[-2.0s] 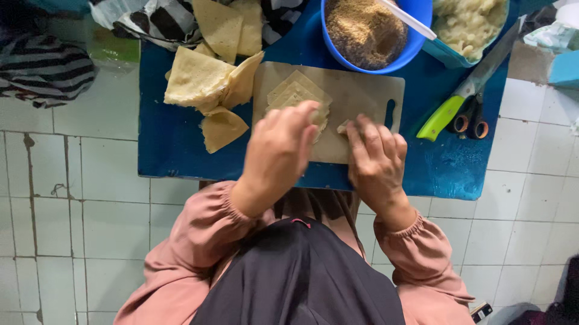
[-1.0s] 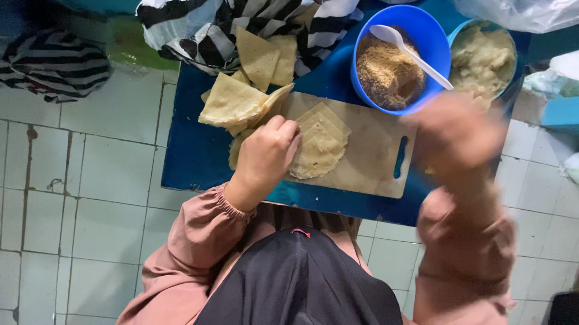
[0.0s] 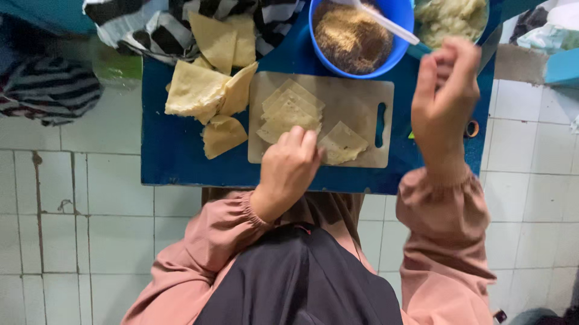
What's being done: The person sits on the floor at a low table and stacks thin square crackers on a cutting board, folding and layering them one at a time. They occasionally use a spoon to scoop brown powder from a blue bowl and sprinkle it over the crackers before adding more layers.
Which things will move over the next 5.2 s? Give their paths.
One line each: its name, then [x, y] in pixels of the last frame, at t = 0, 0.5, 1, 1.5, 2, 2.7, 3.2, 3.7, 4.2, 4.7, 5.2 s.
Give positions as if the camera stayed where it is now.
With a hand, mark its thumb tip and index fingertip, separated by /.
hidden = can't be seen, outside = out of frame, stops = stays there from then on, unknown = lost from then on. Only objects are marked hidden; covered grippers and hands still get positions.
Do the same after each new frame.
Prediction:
white plastic spoon: [382, 20] [426, 30] [417, 52] [423, 64] [420, 58] [400, 122] [361, 160] [402, 100] [420, 25] stops
left hand: [321, 147]/[313, 139] [324, 147]/[322, 140] [324, 153]/[323, 151] [323, 153]/[326, 134] [321, 152]/[326, 132] [321, 152]/[322, 132] [322, 148]/[320, 130] [331, 148]/[332, 133] [331, 157]/[328, 146] [329, 157]/[328, 150] [330, 155]/[331, 141]
right hand: [426, 64]/[437, 53] [479, 41]/[475, 44] [457, 38]/[437, 46] [473, 64]/[454, 69] [463, 56]/[441, 62] [452, 122]/[435, 124] [383, 182]/[381, 176] [425, 125]/[424, 122] [407, 72]/[423, 73] [358, 147]/[362, 146] [343, 148]/[354, 141]

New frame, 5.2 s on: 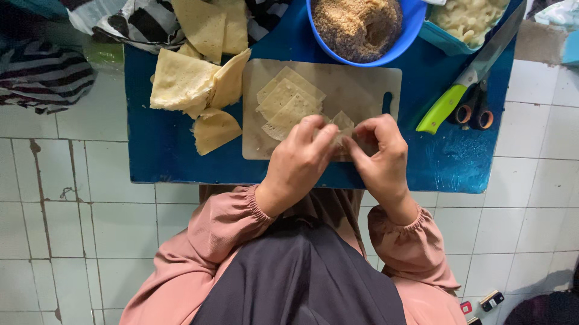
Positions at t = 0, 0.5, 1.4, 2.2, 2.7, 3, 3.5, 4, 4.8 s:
thin pastry wrapper: [343, 127] [342, 129] [341, 124] [340, 122] [340, 120] [343, 122] [345, 132] [347, 141] hidden
left hand: [332, 148]/[333, 133] [322, 155]/[330, 142] [326, 142]/[327, 138] [326, 138]/[325, 135] [327, 141]/[331, 135] [327, 132]/[328, 125] [340, 146]/[347, 128] [335, 149]/[347, 127] [280, 105]/[278, 97]
right hand: [346, 139]/[358, 132] [358, 159]/[350, 144] [349, 142]/[353, 140] [346, 138]/[352, 130] [345, 139]/[348, 130] [347, 142]/[352, 128] [346, 149]/[350, 137] [344, 153]/[347, 145] outside

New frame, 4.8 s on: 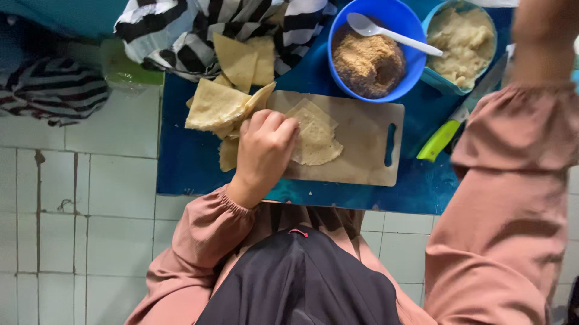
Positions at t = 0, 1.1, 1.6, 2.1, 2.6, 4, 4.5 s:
white plastic spoon: [391, 34] [391, 34] [438, 51] [434, 74] [428, 128] [408, 65] [408, 65]
thin pastry wrapper: [316, 140] [316, 140] [358, 163] [351, 164] [349, 164] [351, 160] [346, 156]
left hand: [295, 132]/[294, 125] [289, 154]/[297, 132] [336, 165]/[332, 160] [330, 166]/[332, 152] [326, 166]/[328, 150] [342, 172]/[339, 166] [340, 172]/[338, 158]
right hand: [508, 27]/[508, 18] [441, 93]/[447, 74] [486, 65]/[488, 66] [457, 57]/[436, 71] [472, 127]/[450, 134] [379, 157]/[389, 156] [363, 167]/[368, 154]

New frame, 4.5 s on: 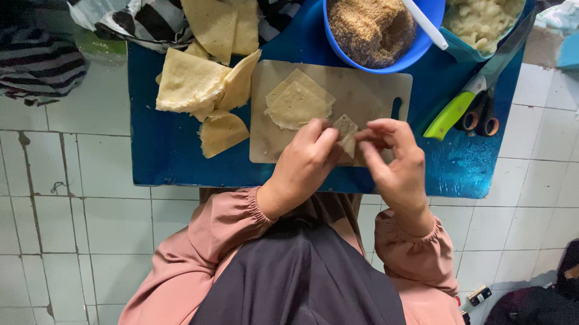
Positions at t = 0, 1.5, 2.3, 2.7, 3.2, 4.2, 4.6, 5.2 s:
thin pastry wrapper: [298, 105] [298, 105] [298, 105] [298, 105] [298, 105] [298, 105] [298, 105] [349, 139]
left hand: [338, 151]/[337, 135] [326, 150]/[328, 143] [333, 143]/[336, 125] [338, 138]/[345, 122] [329, 155]/[336, 133] [279, 89]/[275, 74] [279, 79]/[276, 75] [283, 91]/[284, 80]
right hand: [365, 144]/[370, 129] [348, 150]/[351, 142] [345, 148]/[350, 136] [350, 146]/[354, 130] [347, 152]/[348, 134] unknown

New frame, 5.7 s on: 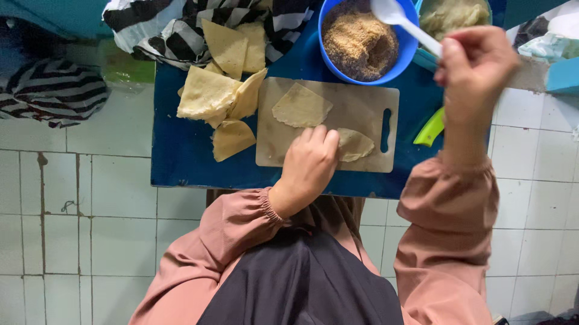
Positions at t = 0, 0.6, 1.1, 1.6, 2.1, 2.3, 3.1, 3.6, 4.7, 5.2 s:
white plastic spoon: [412, 29] [414, 55] [416, 66] [406, 134] [349, 162] [400, 116] [391, 45] stops
thin pastry wrapper: [353, 144] [346, 145] [342, 145] [341, 146] [342, 144] [345, 146] [341, 146] [337, 138] [336, 139] [327, 147]
left hand: [335, 149]/[331, 143] [326, 154]/[331, 131] [321, 154]/[324, 133] [321, 156]/[323, 134] [323, 152]/[325, 131] [330, 153]/[333, 132] [331, 160]/[329, 151] [330, 160]/[335, 148] [321, 150]/[322, 146] [326, 149]/[328, 138]
right hand: [450, 40]/[451, 41] [417, 44]/[421, 46] [441, 52]/[424, 63] [436, 130]/[421, 132] [354, 190]/[357, 182] [413, 137]/[410, 123] [356, 152]/[362, 148] [349, 163]/[348, 152] [344, 153]/[347, 147] [338, 158]/[341, 151]

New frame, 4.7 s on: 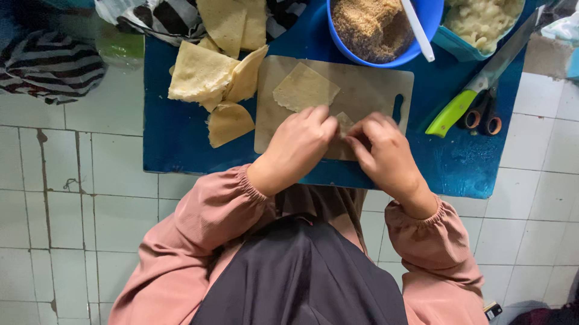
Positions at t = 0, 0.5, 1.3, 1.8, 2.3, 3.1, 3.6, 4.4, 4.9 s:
white plastic spoon: [418, 29] [418, 29] [418, 29] [418, 29] [418, 29] [465, 36] [451, 37] [358, 146] [431, 33]
thin pastry wrapper: [343, 125] [333, 135] [343, 133] [336, 122] hidden hidden hidden hidden hidden
thin pastry wrapper: [305, 88] [305, 88] [305, 88] [305, 88] [310, 89] [355, 104] [340, 119] [334, 120] [340, 119]
left hand: [327, 137]/[327, 132] [332, 137]/[335, 125] [326, 146]/[333, 129] [289, 107]/[292, 77] [295, 104]/[283, 89] [360, 107]/[360, 84] [322, 118]/[324, 91] [316, 128]/[318, 96] [329, 127]/[333, 108]
right hand: [351, 141]/[354, 134] [344, 145]/[348, 138] [347, 145]/[347, 130] [347, 127]/[349, 109] unknown

